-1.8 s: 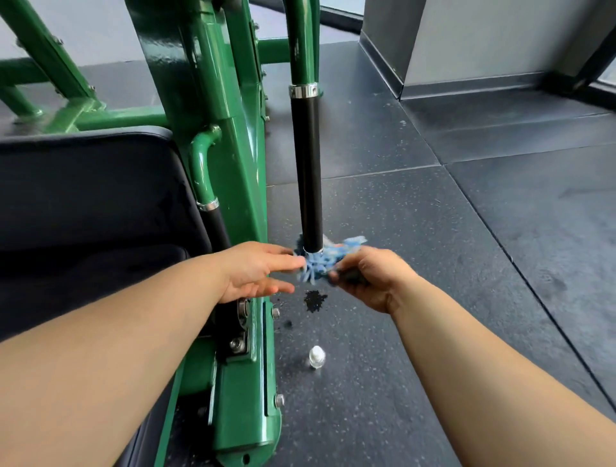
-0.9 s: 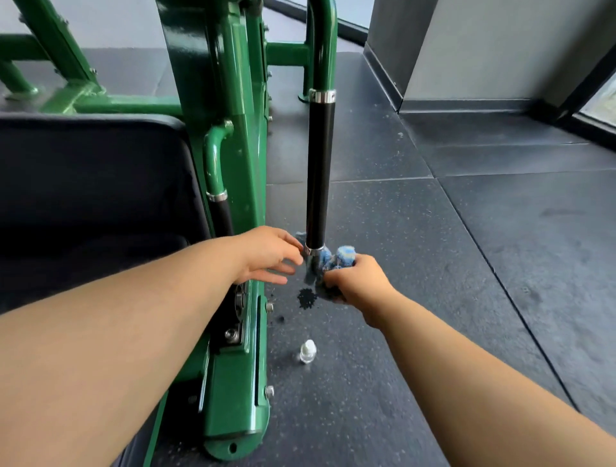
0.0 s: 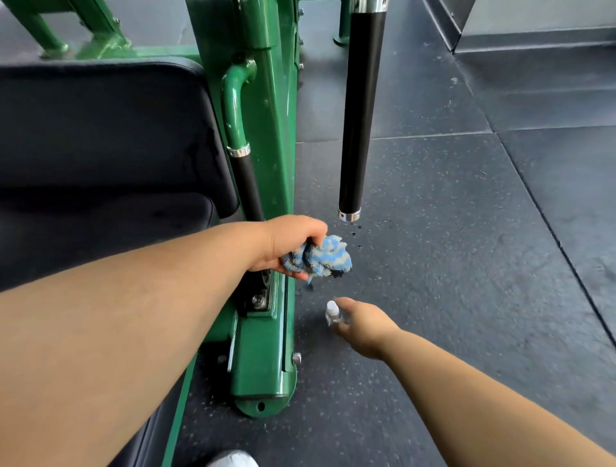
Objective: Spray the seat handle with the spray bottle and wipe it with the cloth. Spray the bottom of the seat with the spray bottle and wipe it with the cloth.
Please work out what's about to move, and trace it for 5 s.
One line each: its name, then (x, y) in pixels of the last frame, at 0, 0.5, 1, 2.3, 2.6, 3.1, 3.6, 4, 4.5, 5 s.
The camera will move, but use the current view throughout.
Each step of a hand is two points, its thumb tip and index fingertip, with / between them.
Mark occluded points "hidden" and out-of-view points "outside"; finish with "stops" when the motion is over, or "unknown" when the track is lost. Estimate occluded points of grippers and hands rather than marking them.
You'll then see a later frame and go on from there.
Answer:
blue and gray striped cloth: (320, 258) (262, 222) (149, 260) (149, 366) (150, 382) (145, 380) (143, 434) outside outside outside
small clear spray bottle with white nozzle: (333, 314) (326, 232) (223, 245) (242, 268) hidden hidden hidden (212, 341) (233, 311) (231, 294)
left hand: (325, 247)/(328, 252) (260, 200)/(278, 204) (152, 239)/(134, 254) (123, 352)/(129, 368) (128, 360)/(135, 378) (120, 359)/(129, 372) (114, 417)/(119, 441) outside (108, 457)/outside (122, 451)/(122, 463)
right hand: (329, 315)/(333, 314) (319, 246)/(300, 236) (204, 250)/(203, 260) (210, 231)/(236, 270) (236, 222)/(234, 266) (214, 251)/(215, 280) (205, 281)/(220, 314) (187, 314)/(192, 334) (204, 281)/(207, 317) (198, 266)/(207, 305)

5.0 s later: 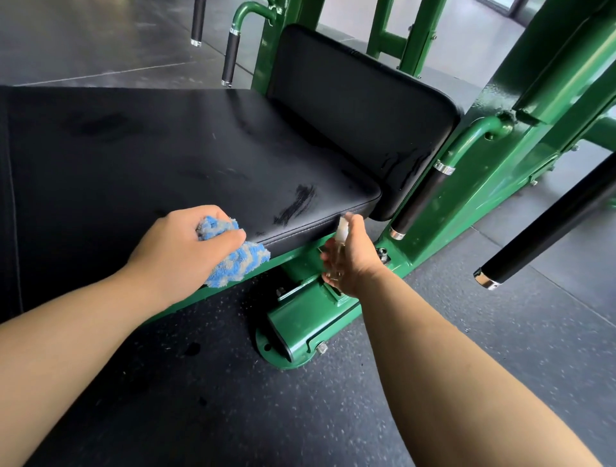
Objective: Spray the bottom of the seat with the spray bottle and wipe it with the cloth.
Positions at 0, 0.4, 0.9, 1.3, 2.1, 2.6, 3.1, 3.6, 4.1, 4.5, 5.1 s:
blue and gray striped cloth: (231, 256) (231, 254) (230, 257) (173, 263) (90, 273) outside outside outside hidden hidden outside
small clear spray bottle with white nozzle: (338, 250) (336, 266) (341, 237) hidden hidden (177, 337) (64, 405) outside hidden hidden hidden
left hand: (240, 230)/(226, 242) (238, 226)/(224, 239) (238, 231)/(225, 245) (192, 233)/(172, 253) (104, 240)/(85, 265) (4, 264)/outside outside outside unknown
right hand: (341, 213)/(316, 244) (356, 224)/(340, 245) (345, 221)/(335, 245) (320, 246)/(311, 271) (242, 270)/(245, 309) (166, 300)/(174, 344) (6, 411)/outside outside/(19, 449) outside unknown

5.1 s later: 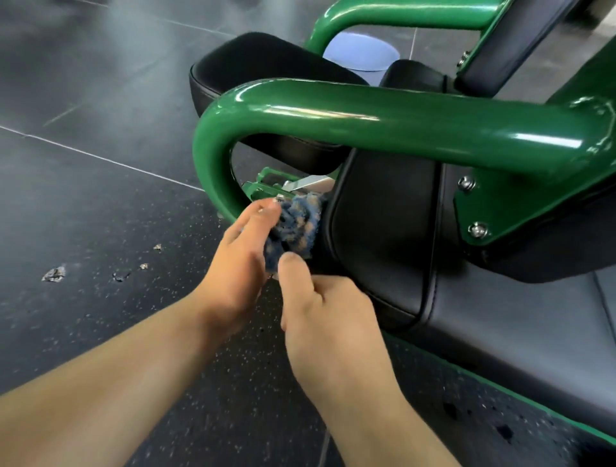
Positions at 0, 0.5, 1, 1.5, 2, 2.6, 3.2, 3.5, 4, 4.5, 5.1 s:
blue and gray striped cloth: (294, 227) (309, 292) (303, 281) (323, 165) (310, 184) (304, 207) (312, 254) (422, 364) (416, 328) (446, 360) (446, 351)
small clear spray bottle with white nozzle: hidden (344, 409) (337, 424) stops
left hand: (276, 203)/(294, 212) (308, 265)/(311, 271) (303, 250)/(304, 259) (342, 164)/(344, 164) (329, 193)/(337, 190) (324, 208)/(330, 199) (327, 245)/(321, 248) (449, 351)/(402, 307) (376, 335)/(412, 309) (408, 256)/(438, 246) (402, 270)/(434, 267)
right hand: (284, 245)/(268, 315) (326, 412)/(323, 386) (359, 420)/(372, 370) (365, 226)/(360, 174) (366, 203)/(365, 160) (371, 206)/(367, 171) (463, 312)/(424, 256) (467, 311)/(428, 259) (459, 367)/(423, 304) (409, 344)/(427, 342) (409, 348)/(422, 351)

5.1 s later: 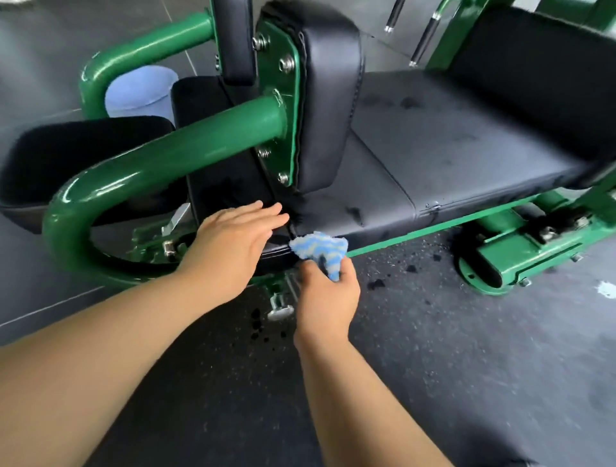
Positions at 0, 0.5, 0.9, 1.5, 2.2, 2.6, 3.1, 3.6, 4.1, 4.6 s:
blue and gray striped cloth: (321, 251) (375, 231) (367, 248) (409, 229) (487, 214) (505, 211) (505, 207) (515, 201) (541, 200) (543, 193)
left hand: (265, 228)/(285, 212) (345, 205)/(372, 193) (354, 199)/(382, 196) (351, 203)/(391, 195) (418, 176)/(442, 174) (420, 176)/(445, 175) (419, 174)/(446, 176) (421, 173)/(449, 175) (457, 179)/(470, 174) (513, 162)/(517, 163)
right hand: (305, 266)/(309, 261) (351, 245)/(355, 234) (350, 257)/(353, 248) (386, 239)/(387, 229) (462, 216)/(455, 221) (483, 208)/(475, 203) (472, 205)/(468, 204) (493, 193)/(474, 205) (517, 190)/(500, 198) (528, 187)/(517, 187)

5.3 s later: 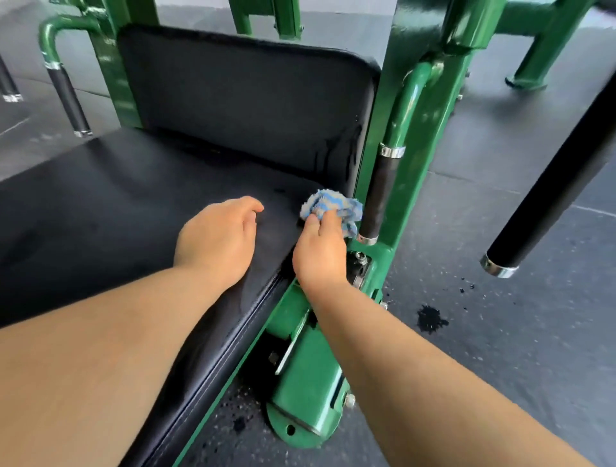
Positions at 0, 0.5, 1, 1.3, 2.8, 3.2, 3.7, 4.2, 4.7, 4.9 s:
blue and gray striped cloth: (332, 209) (337, 179) (342, 185) (341, 211) hidden hidden outside outside outside hidden
left hand: (245, 210)/(259, 207) (252, 210)/(267, 207) (251, 210)/(265, 207) (252, 207)/(264, 207) (160, 319)/(190, 294) (64, 423)/(123, 368) outside unknown
right hand: (313, 215)/(304, 221) (327, 182)/(319, 189) (332, 189)/(325, 198) (328, 209)/(316, 214) unknown

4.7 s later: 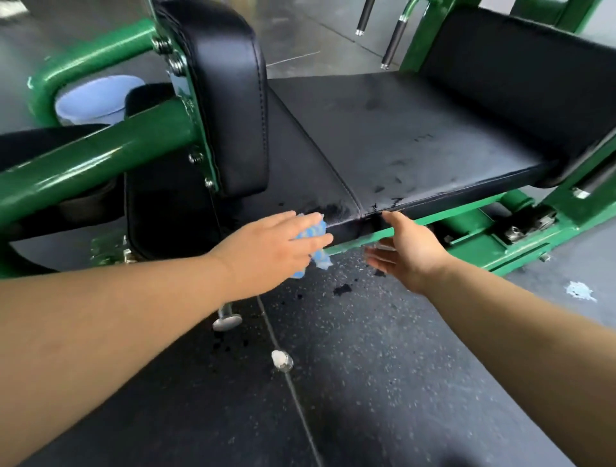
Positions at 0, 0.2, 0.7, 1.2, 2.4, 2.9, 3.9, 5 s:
blue and gray striped cloth: (312, 246) (265, 260) (234, 266) (253, 283) (431, 168) outside (615, 32) (549, 5)
small clear spray bottle with white nozzle: (282, 361) (282, 361) (282, 361) (282, 361) (492, 180) outside outside outside
left hand: (275, 256)/(295, 252) (238, 263)/(258, 259) (212, 276)/(220, 275) (223, 296)/(246, 297) (410, 183)/(423, 181) outside (597, 26)/outside (531, 12)/(559, 3)
right hand: (380, 214)/(383, 221) (381, 211)/(375, 225) (335, 231)/(326, 244) (308, 355)/(286, 325) (493, 170)/(481, 141) outside outside outside

